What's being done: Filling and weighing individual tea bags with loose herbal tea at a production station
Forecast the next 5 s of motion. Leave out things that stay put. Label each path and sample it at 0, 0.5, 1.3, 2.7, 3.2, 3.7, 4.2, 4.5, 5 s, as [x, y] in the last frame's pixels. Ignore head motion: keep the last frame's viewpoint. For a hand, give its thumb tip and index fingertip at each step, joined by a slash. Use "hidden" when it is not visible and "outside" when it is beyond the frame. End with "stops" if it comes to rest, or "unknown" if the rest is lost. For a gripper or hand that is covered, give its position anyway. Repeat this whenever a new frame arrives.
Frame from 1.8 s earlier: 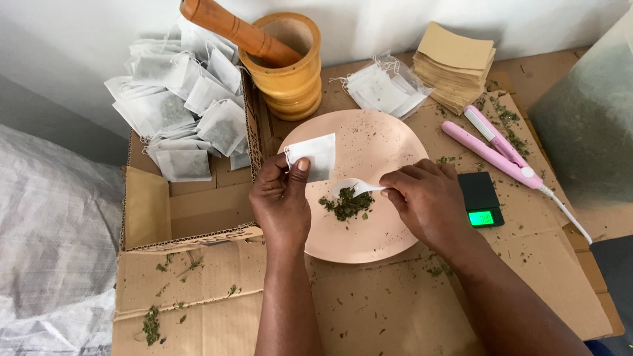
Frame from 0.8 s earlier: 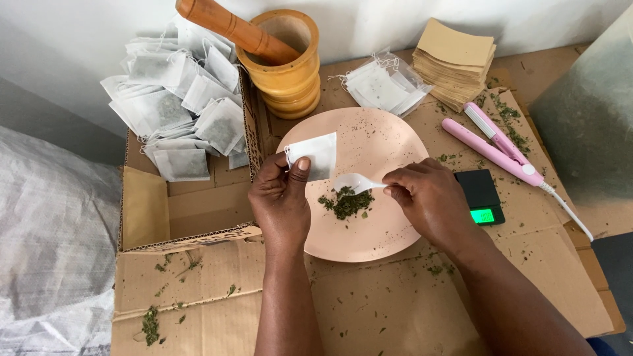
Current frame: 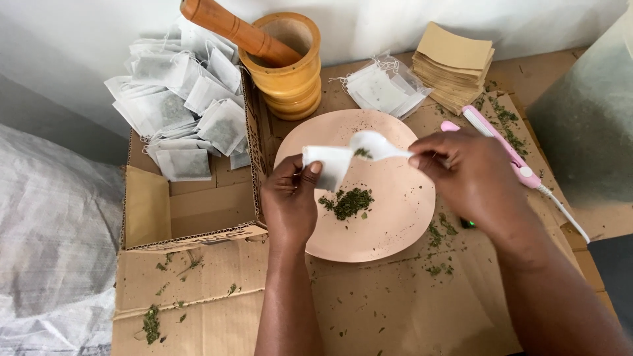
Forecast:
white tea bag: [327, 166] [344, 171] [343, 167] [437, 153] [480, 175] [479, 174] [478, 173] [476, 173] [475, 177]
white plastic spoon: [394, 150] [391, 140] [380, 149] [373, 197] stops
left hand: [317, 164]/[318, 158] [330, 164]/[339, 176] [329, 165]/[335, 163] [360, 174]/[364, 164] [371, 176]/[371, 165] outside unknown
right hand: [412, 162]/[407, 147] [408, 149]/[405, 132] [402, 156]/[398, 147] [452, 149]/[458, 167] [495, 168]/[497, 148] [495, 168]/[498, 141] [495, 166]/[499, 140] [493, 167]/[497, 141] [509, 162]/[511, 138]

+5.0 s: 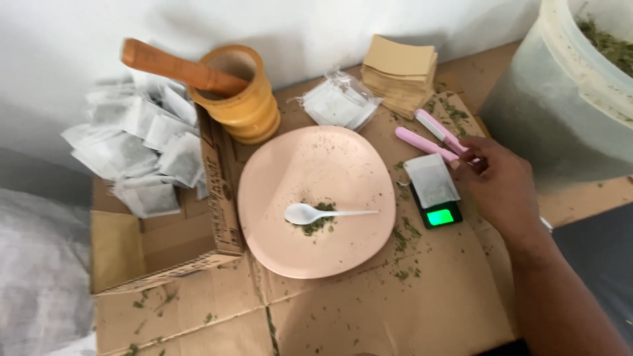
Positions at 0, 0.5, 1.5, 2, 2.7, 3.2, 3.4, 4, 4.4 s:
white tea bag: [431, 180] [431, 180] [431, 180] [431, 180] [431, 186] [426, 176] [390, 207] [328, 208] [320, 204]
right hand: [461, 166]/[461, 143] [454, 168]/[457, 147] [453, 169]/[453, 151] [450, 171]/[452, 155] [446, 173]/[448, 156] [440, 177]/[438, 153] [413, 205]/[410, 180] [435, 191]/[426, 169] [449, 196]/[435, 174]

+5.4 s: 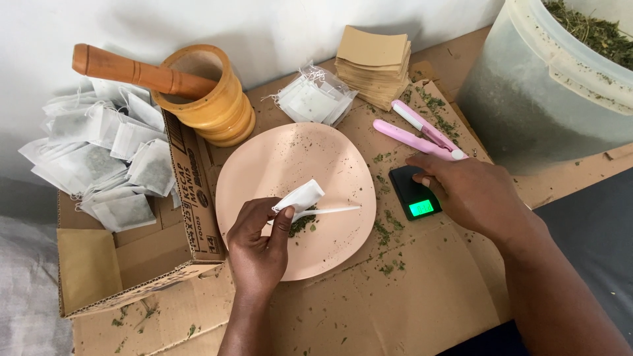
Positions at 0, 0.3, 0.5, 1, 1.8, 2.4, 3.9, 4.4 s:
white tea bag: [300, 199] [300, 199] [299, 200] [299, 198] [300, 198] [301, 199] [411, 169] [410, 173]
left hand: [288, 209]/[287, 206] [288, 209]/[288, 205] [289, 210]/[287, 205] [287, 209]/[286, 206] [287, 209]/[288, 206] [291, 210]/[291, 206] [311, 220]/[311, 211] [309, 219]/[310, 211]
right hand: [423, 180]/[411, 161] [429, 176]/[414, 156] [446, 177]/[427, 158] [456, 196]/[427, 177] [453, 199]/[427, 183] [442, 170]/[433, 155] [431, 166]/[425, 168] [442, 163]/[437, 156]

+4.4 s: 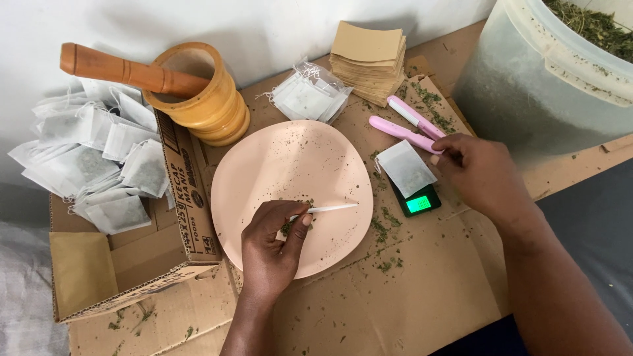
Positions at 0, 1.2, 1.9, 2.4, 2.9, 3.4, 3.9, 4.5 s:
white tea bag: [407, 168] [407, 168] [407, 168] [404, 169] [404, 171] [301, 193] [245, 193] [248, 202]
white plastic spoon: [316, 210] [316, 210] [316, 210] [316, 210] [316, 210] [316, 210] [304, 212] [310, 195]
left hand: [306, 217]/[307, 208] [306, 216]/[307, 209] [305, 217]/[306, 209] [305, 216]/[306, 208] [297, 214]/[297, 205] [292, 221]/[278, 189] [233, 199]/[230, 191] [228, 199]/[237, 199]
right hand: [439, 158]/[434, 150] [442, 149]/[439, 139] [444, 150]/[439, 140] [418, 156]/[413, 149] [411, 152]/[406, 149] [334, 202]/[318, 179] [313, 212]/[303, 203] [319, 197]/[312, 196]

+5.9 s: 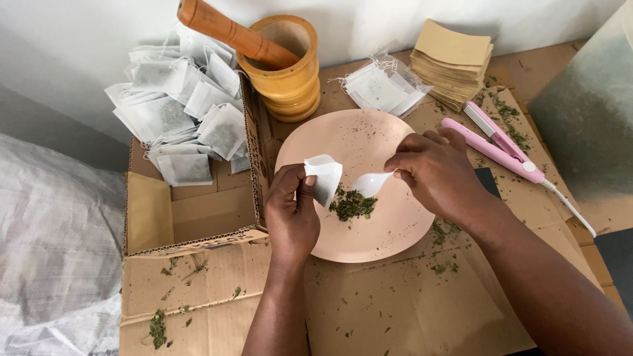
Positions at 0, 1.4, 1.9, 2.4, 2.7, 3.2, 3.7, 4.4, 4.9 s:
white tea bag: [324, 179] [322, 177] [322, 178] [340, 187] [347, 192] [346, 191] [334, 180] [346, 179] [367, 177]
white plastic spoon: [383, 178] [367, 181] [373, 175] [394, 151] [390, 149] [373, 155] [400, 136] [389, 188] [389, 188]
left hand: [308, 173]/[318, 175] [305, 173]/[315, 174] [306, 173]/[315, 177] [322, 183]/[328, 188] [326, 189]/[335, 189] [327, 187]/[334, 186] [317, 178]/[326, 177] [333, 177]/[342, 168] [353, 187]/[356, 178]
right hand: [396, 173]/[392, 170] [380, 178]/[374, 177] [383, 172]/[380, 168] [407, 149]/[402, 147] [404, 150]/[393, 141] [389, 142]/[377, 151] [414, 139]/[405, 136] [361, 183]/[360, 168] [391, 176]/[388, 172]

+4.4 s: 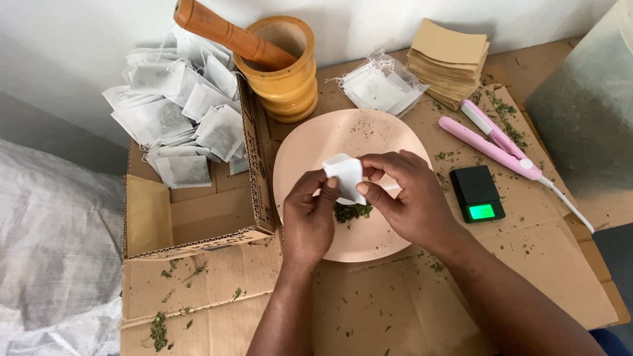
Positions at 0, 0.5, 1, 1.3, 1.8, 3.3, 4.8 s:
white tea bag: [345, 179] [366, 177] [503, 163] [500, 160] [509, 206] [520, 236] [534, 246]
left hand: [332, 177]/[341, 168] [352, 186]/[355, 178] [354, 188]/[356, 177] [363, 195]/[364, 184] stops
right hand: [360, 182]/[359, 167] [390, 175]/[387, 172] [527, 159]/[523, 154] [525, 158]/[523, 149] [526, 191]/[516, 192] [520, 209]/[527, 221] [537, 222]/[524, 234]

